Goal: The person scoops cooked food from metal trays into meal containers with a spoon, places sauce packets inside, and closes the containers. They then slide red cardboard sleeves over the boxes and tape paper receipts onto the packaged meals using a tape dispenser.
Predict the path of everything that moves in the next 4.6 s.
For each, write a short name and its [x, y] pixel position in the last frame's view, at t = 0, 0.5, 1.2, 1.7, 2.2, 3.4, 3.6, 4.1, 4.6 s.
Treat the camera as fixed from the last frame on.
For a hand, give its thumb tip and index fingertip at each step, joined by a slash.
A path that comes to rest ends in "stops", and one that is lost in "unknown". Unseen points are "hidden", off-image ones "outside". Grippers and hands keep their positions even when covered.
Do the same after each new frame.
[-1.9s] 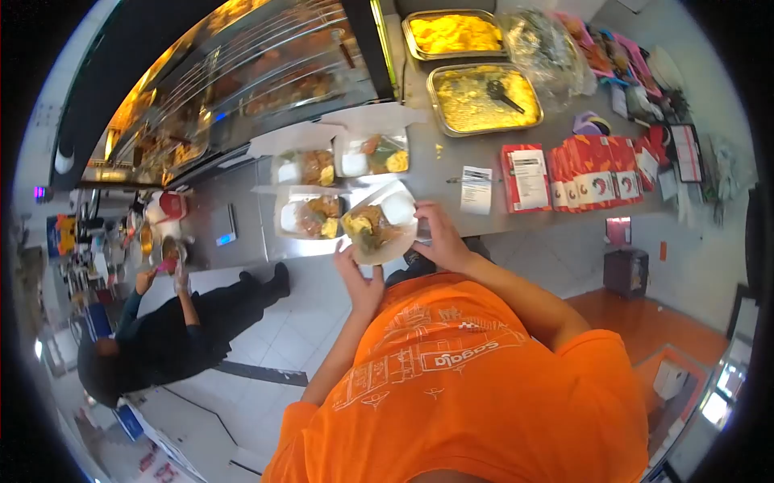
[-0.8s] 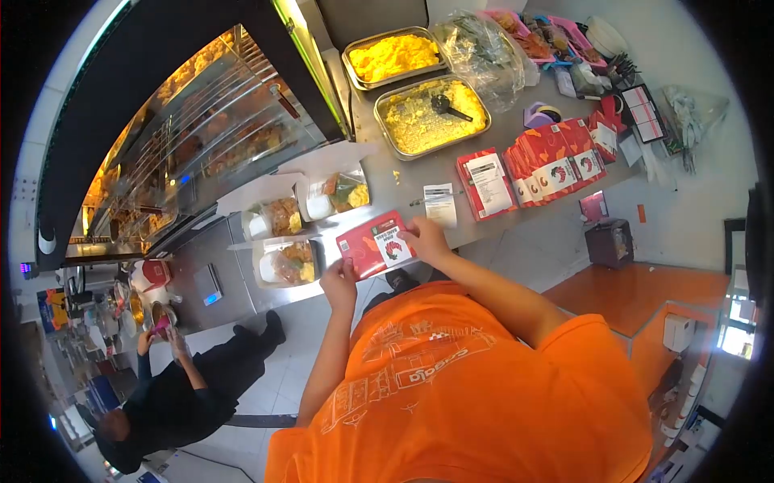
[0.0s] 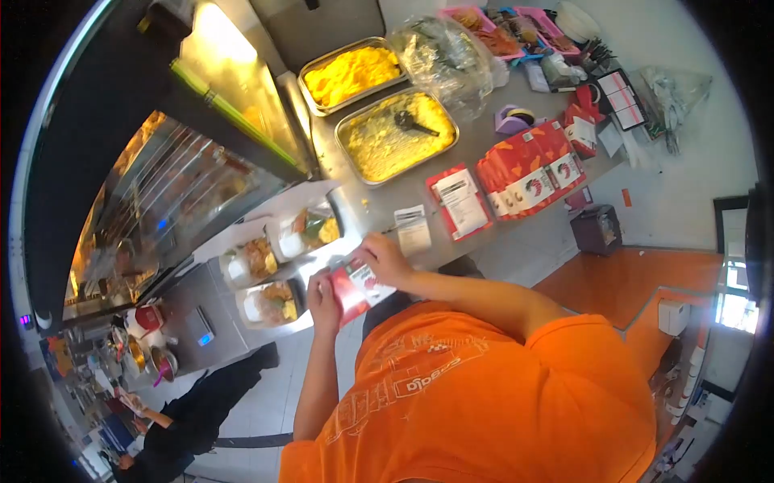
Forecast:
red cardboard meal box: [358, 286] [427, 261] [471, 236] [480, 223] [480, 228] [384, 249] [386, 241] [378, 244] [378, 244]
red cardboard meal box: [307, 227] [307, 227] [307, 227] [307, 227] [307, 227] [294, 225] [309, 244] [328, 287] [333, 282]
left hand: [324, 273]/[331, 273] [391, 247]/[403, 249] [436, 222]/[445, 225] [449, 199]/[456, 205] [448, 202]/[451, 214] [337, 205]/[323, 198] [341, 266]/[333, 261] [316, 331]/[305, 328] [308, 320]/[291, 310]
right hand: [358, 249]/[362, 251] [509, 108]/[508, 95] [539, 96]/[542, 88] [557, 128]/[561, 130] [556, 124]/[554, 123] [393, 247]/[410, 235] [394, 242]/[411, 216] [355, 305]/[334, 285] [346, 269]/[340, 249]

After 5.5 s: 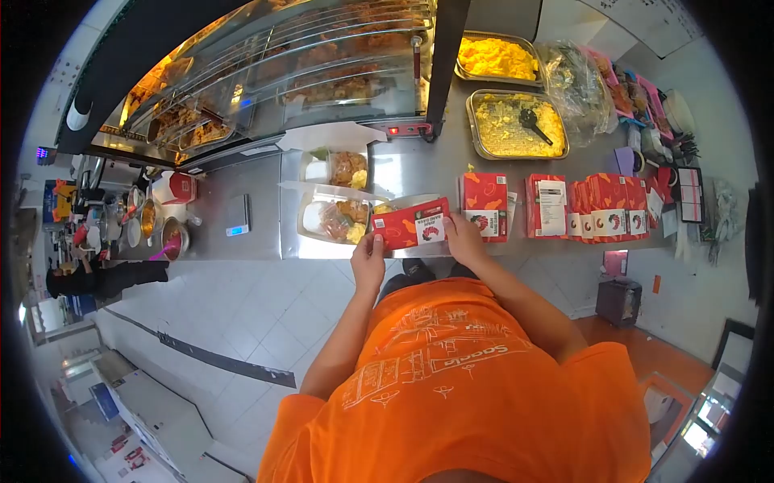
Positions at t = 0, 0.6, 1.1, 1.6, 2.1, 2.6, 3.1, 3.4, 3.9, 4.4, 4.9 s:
red cardboard meal box: [410, 223] [413, 219] [419, 219] [419, 220] [421, 218] [421, 219] [421, 224] [422, 224] [426, 227] stops
left hand: [377, 232]/[379, 230] [384, 226]/[384, 236] [395, 209]/[391, 194] [395, 201]/[392, 195] [395, 202]/[392, 199] [396, 202]/[391, 200] [397, 204]/[393, 203] [398, 202]/[396, 202] [400, 204]/[398, 203] [399, 205]/[398, 205] [400, 211]/[398, 209]
right hand: [446, 215]/[447, 218] [449, 216]/[452, 212] [407, 200]/[406, 191] [403, 195]/[407, 198] [439, 165]/[440, 161] [430, 164]/[436, 159] [427, 197]/[433, 195] [422, 189]/[422, 188] [435, 202]/[436, 202] [440, 181]/[446, 182] [441, 150]/[440, 145]

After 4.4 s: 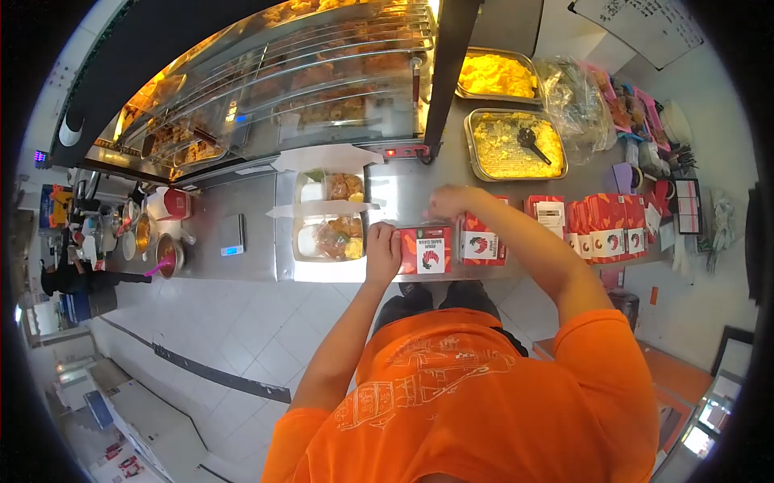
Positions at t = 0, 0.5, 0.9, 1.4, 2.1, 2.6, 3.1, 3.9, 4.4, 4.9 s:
red cardboard meal box: [423, 250] [423, 254] [420, 249] [416, 249] [500, 263] [548, 250] [574, 251] [498, 241] [496, 224] [495, 223]
red cardboard meal box: [329, 237] [329, 237] [329, 237] [329, 237] [329, 237] [329, 237] [329, 237] [329, 237] [337, 238] [368, 262]
left hand: [396, 230]/[395, 229] [396, 236]/[394, 234] [396, 229]/[396, 220] [393, 223]/[396, 225] [523, 217]/[525, 232] [581, 205]/[582, 217] [611, 204]/[606, 215] [455, 188]/[427, 172] [382, 236]/[371, 227] [341, 307]/[343, 301]
right hand: [437, 204]/[443, 205] [438, 173]/[438, 168] [424, 224]/[431, 223] [430, 220]/[430, 216] [654, 183]/[655, 184] [639, 219]/[642, 217] [654, 211]/[655, 213] [535, 235]/[531, 214] [507, 235]/[523, 222] [409, 287]/[407, 255]

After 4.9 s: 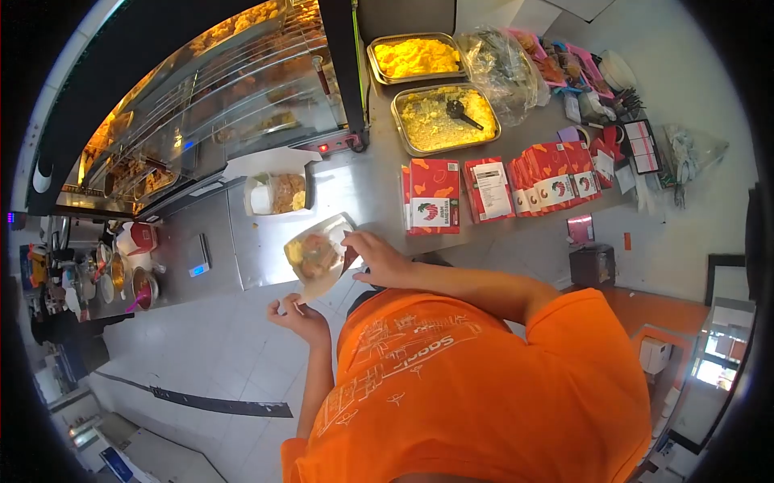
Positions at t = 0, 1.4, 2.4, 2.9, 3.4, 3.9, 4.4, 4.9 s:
red cardboard meal box: [319, 254] [321, 241] [319, 252] [436, 243] [481, 239] [486, 257] [491, 255] [366, 240]
left hand: [301, 299]/[300, 293] [295, 250]/[294, 247] [298, 239]/[308, 248] [441, 206]/[446, 217] [482, 198]/[487, 209] [485, 211]/[486, 219] [504, 208]/[496, 207] [350, 169]/[341, 166]
right hand: [357, 267]/[347, 236] [337, 219]/[336, 209] [575, 131]/[573, 131] [585, 147]/[582, 152] [587, 156]/[584, 168] [593, 149]/[595, 158] [513, 232]/[510, 208] [382, 242]/[385, 208]

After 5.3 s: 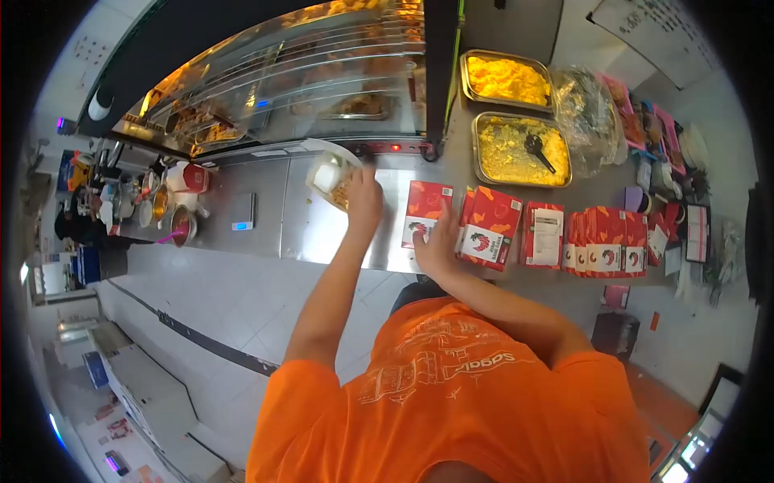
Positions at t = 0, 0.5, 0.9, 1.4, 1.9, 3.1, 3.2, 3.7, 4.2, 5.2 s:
red cardboard meal box: [335, 178] [348, 242] [355, 242] [358, 237] [357, 238] [740, 260] [729, 253] [621, 235] [604, 289] [428, 217]
left hand: [373, 179]/[375, 165] [334, 276]/[319, 266] [323, 270]/[309, 261] [328, 255]/[329, 259] [325, 231]/[322, 229] [741, 212]/[732, 201] [738, 215]/[729, 205] [646, 197]/[638, 206] [618, 258]/[616, 255] [423, 209]/[406, 189]
right hand: [423, 226]/[442, 198] [373, 257]/[360, 227] [377, 231]/[373, 209] [377, 221]/[384, 209] [352, 211]/[354, 201] [629, 205]/[630, 202] [636, 214]/[640, 210] [644, 249]/[643, 252] [632, 276]/[634, 256] [503, 224]/[502, 223]

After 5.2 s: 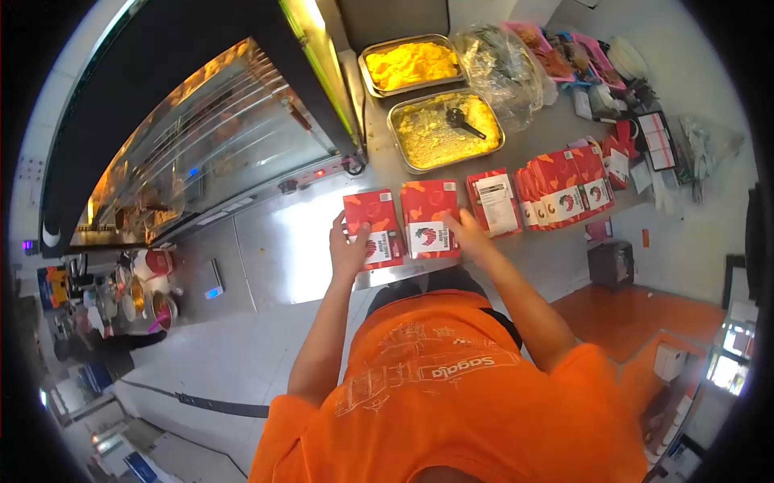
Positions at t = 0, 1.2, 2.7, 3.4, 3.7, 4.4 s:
white paper receipt: hidden [421, 199] [435, 220] stops
purple tape dispenser: [583, 144] hidden [587, 157] [619, 175] [599, 168] [595, 165]
left hand: [363, 224]/[342, 210] [403, 235]/[390, 214] [617, 208]/[614, 200] [613, 222]/[610, 213] [611, 210]/[613, 197] [607, 182]/[610, 188]
right hand: [445, 210]/[446, 208] [444, 208]/[449, 213] [594, 167]/[597, 154] [636, 201]/[636, 205] [638, 210]/[639, 213] [624, 211]/[626, 214]

